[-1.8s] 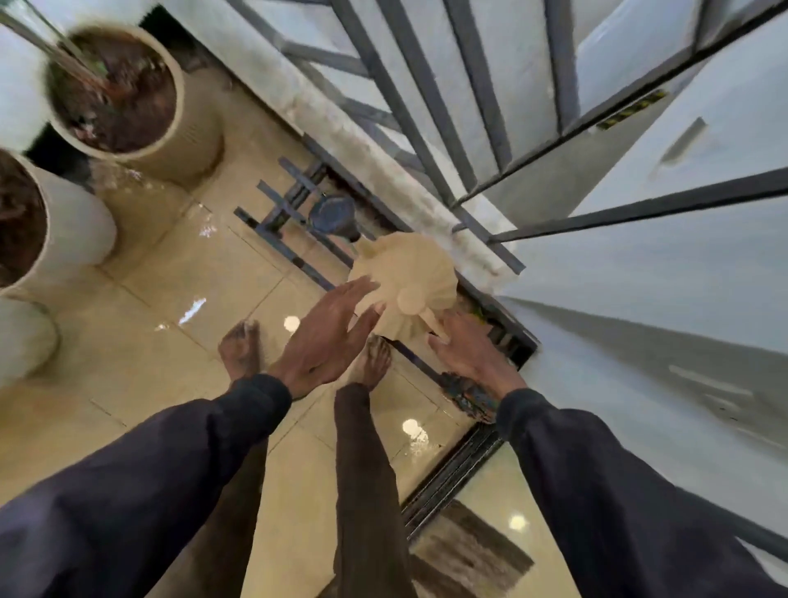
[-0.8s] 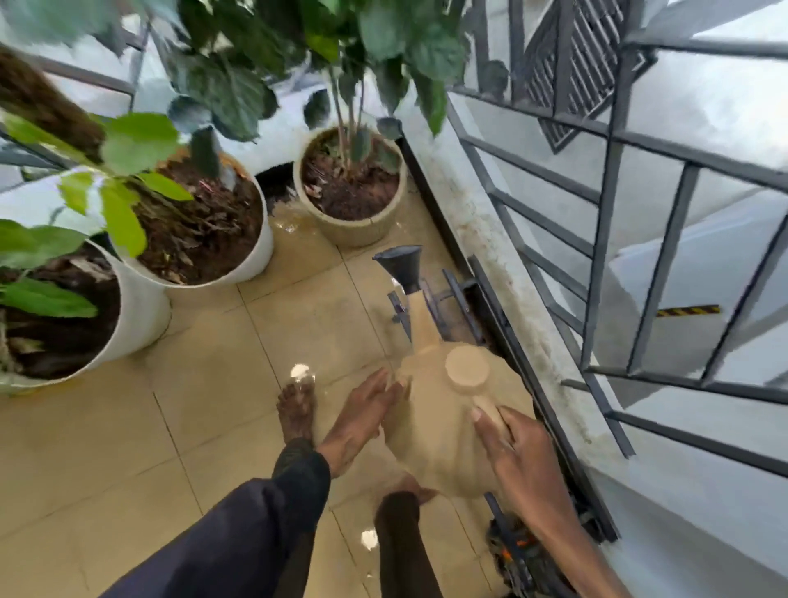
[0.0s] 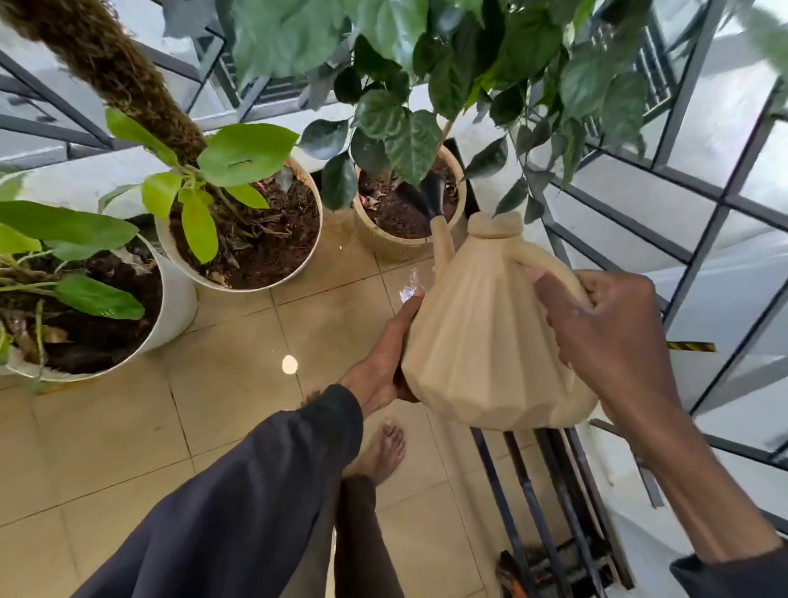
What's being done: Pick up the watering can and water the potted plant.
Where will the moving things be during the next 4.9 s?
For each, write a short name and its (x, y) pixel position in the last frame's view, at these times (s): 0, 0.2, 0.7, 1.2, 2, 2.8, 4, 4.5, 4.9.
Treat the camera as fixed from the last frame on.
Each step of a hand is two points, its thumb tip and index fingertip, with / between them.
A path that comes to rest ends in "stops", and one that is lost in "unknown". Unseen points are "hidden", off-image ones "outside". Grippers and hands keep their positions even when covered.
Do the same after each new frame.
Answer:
beige watering can with black nozzle: (492, 333) (488, 323) (491, 306) (505, 297) (525, 328) (494, 336) (234, 426) (152, 414) (143, 427)
left hand: (422, 293)/(446, 324) (420, 285)/(444, 322) (420, 274)/(443, 317) (431, 271)/(454, 314) (442, 283)/(452, 312) (427, 286)/(426, 292) (237, 371)/(279, 380) (191, 365)/(245, 380) (186, 372)/(239, 390)
right hand: (537, 272)/(557, 317) (534, 255)/(553, 301) (541, 217)/(540, 262) (545, 198)/(548, 243) (597, 295)/(585, 335) (565, 363)/(560, 375) (300, 350)/(327, 381) (216, 310)/(260, 360) (208, 318)/(251, 366)

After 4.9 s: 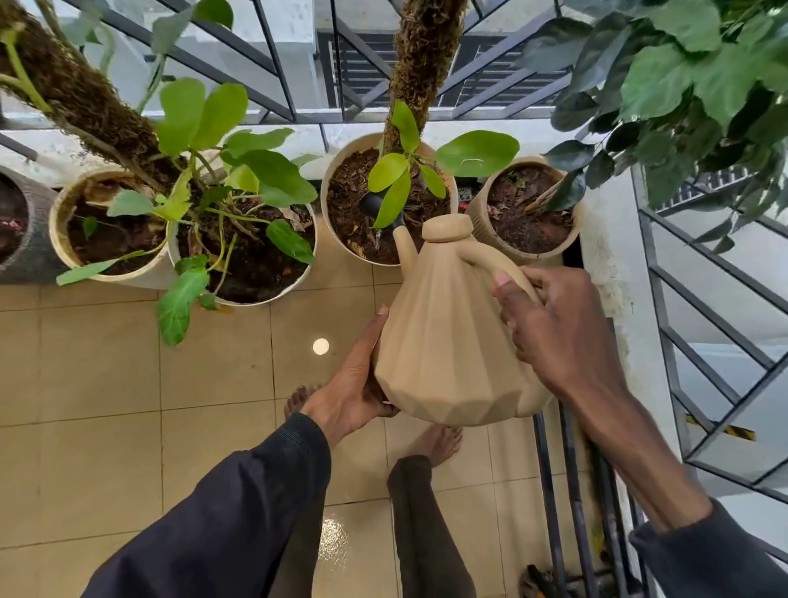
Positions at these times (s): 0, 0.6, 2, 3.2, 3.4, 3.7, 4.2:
beige watering can with black nozzle: (453, 333) (430, 340) (390, 360) (276, 391) (271, 394) (276, 395) (276, 404)
left hand: (388, 313)/(405, 340) (374, 309)/(385, 337) (340, 328)/(341, 315) (228, 367)/(263, 385) (227, 371)/(257, 393) (229, 372)/(260, 396) (231, 378)/(259, 396)
right hand: (497, 269)/(505, 312) (480, 305)/(484, 336) (454, 398)/(457, 409) (281, 346)/(289, 361) (274, 348)/(279, 361) (276, 348)/(294, 367) (270, 360)/(316, 395)

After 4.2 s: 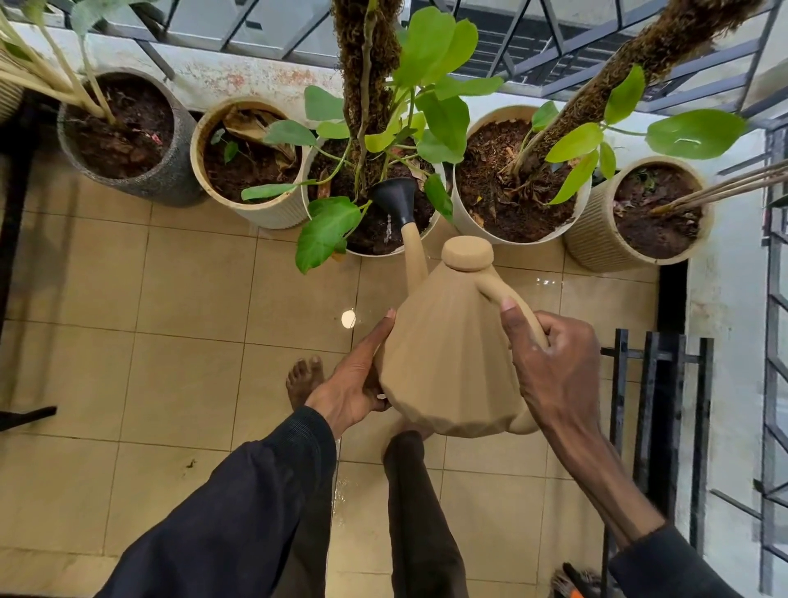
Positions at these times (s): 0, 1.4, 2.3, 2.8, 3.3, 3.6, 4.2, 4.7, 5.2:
beige watering can with black nozzle: (453, 349) (260, 284) (186, 243) (198, 238) (211, 242) (218, 252) (180, 239) (84, 218) outside
left hand: (397, 318)/(398, 342) (220, 261)/(243, 265) (149, 227)/(195, 263) (162, 221)/(209, 258) (187, 226)/(213, 254) (186, 231)/(213, 248) (147, 223)/(163, 218) (54, 200)/(95, 210) outside/(54, 226)
right hand: (511, 300)/(513, 346) (282, 242)/(316, 296) (161, 151)/(195, 213) (170, 154)/(222, 220) (190, 167)/(256, 237) (213, 194)/(256, 249) (204, 217)/(218, 259) (56, 149)/(120, 214) outside

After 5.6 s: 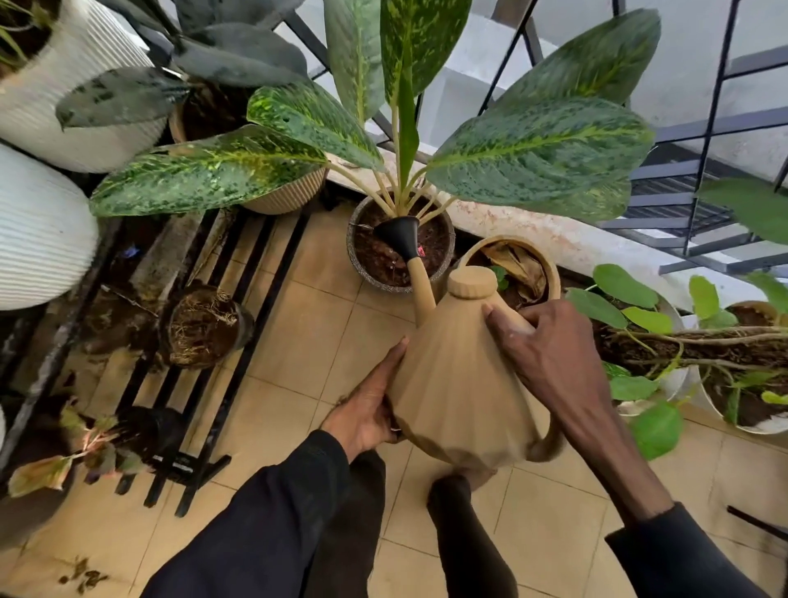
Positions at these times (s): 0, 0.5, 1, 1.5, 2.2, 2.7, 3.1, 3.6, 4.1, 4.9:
beige watering can with black nozzle: (462, 379) (461, 378) (469, 372) (469, 377) (458, 374) (428, 367) (333, 337) (182, 272) (101, 190) (66, 120)
left hand: (411, 342)/(419, 377) (410, 346)/(422, 379) (416, 340)/(424, 371) (416, 346)/(421, 367) (413, 345)/(392, 335) (380, 340)/(360, 317) (275, 312)/(265, 287) (117, 232)/(182, 253) (58, 162)/(127, 204) outside/(110, 171)
right hand: (488, 302)/(518, 349) (484, 300)/(508, 329) (494, 299)/(523, 343) (503, 314)/(523, 358) (529, 353)/(521, 361) (505, 368)/(502, 373) (411, 333)/(421, 347) (143, 145)/(206, 235) outside/(159, 99) outside

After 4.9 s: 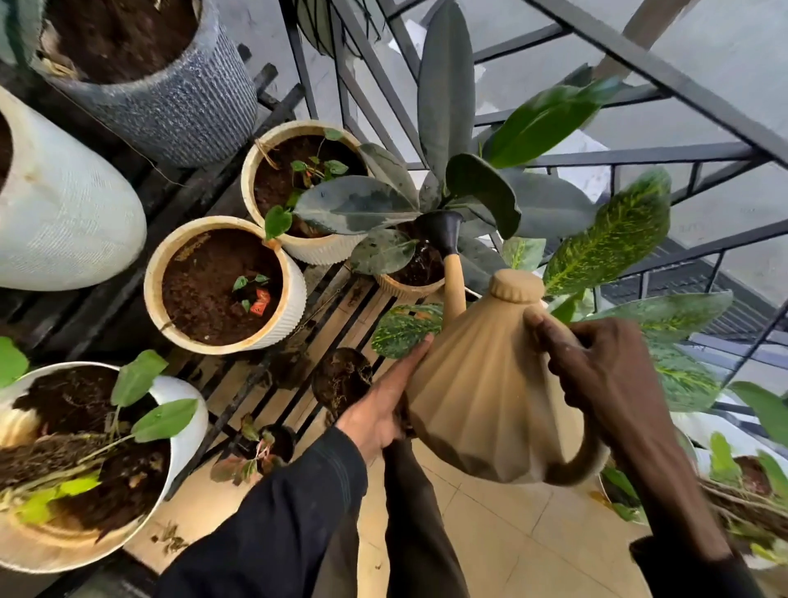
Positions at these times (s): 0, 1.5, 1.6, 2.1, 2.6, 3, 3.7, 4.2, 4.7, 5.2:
beige watering can with black nozzle: (490, 385) (508, 408) (515, 413) (515, 394) (420, 316) (344, 244) (336, 185) (354, 167) (361, 171) (359, 173)
left hand: (432, 339)/(438, 358) (448, 352)/(448, 369) (450, 357)/(452, 366) (448, 335)/(410, 329) (328, 266)/(358, 295) (265, 240)/(330, 281) (253, 185)/(331, 228) (257, 171)/(336, 230) (260, 171)/(326, 215) (268, 175)/(294, 195)
right hand: (530, 311)/(558, 363) (603, 364)/(594, 421) (623, 378)/(601, 425) (653, 367)/(628, 417) (458, 194)/(537, 267) (330, 90)/(392, 116) (297, 21)/(358, 59) outside/(401, 37) (338, 9)/(426, 48) outside/(436, 108)

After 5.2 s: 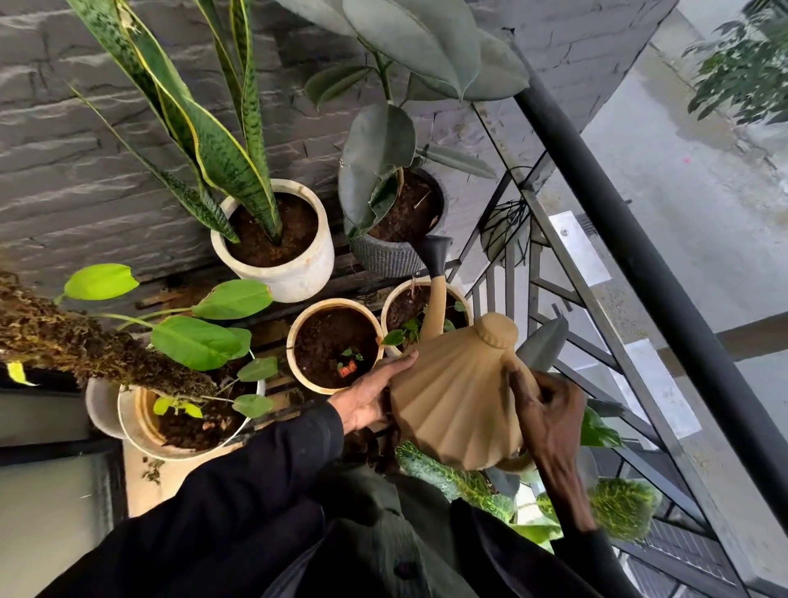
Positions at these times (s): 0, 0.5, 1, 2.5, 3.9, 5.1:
beige watering can with black nozzle: (458, 395) (458, 374) (480, 305) (490, 258) (451, 302) (338, 277)
left hand: (418, 358)/(421, 367) (418, 343)/(410, 341) (425, 285)/(439, 316) (432, 250)/(444, 286) (409, 269)/(393, 276) (283, 290)/(328, 316)
right hand: (513, 366)/(509, 395) (518, 355)/(511, 376) (508, 238)/(537, 277) (497, 178)/(516, 200) (500, 264)/(519, 305) (297, 189)/(322, 185)

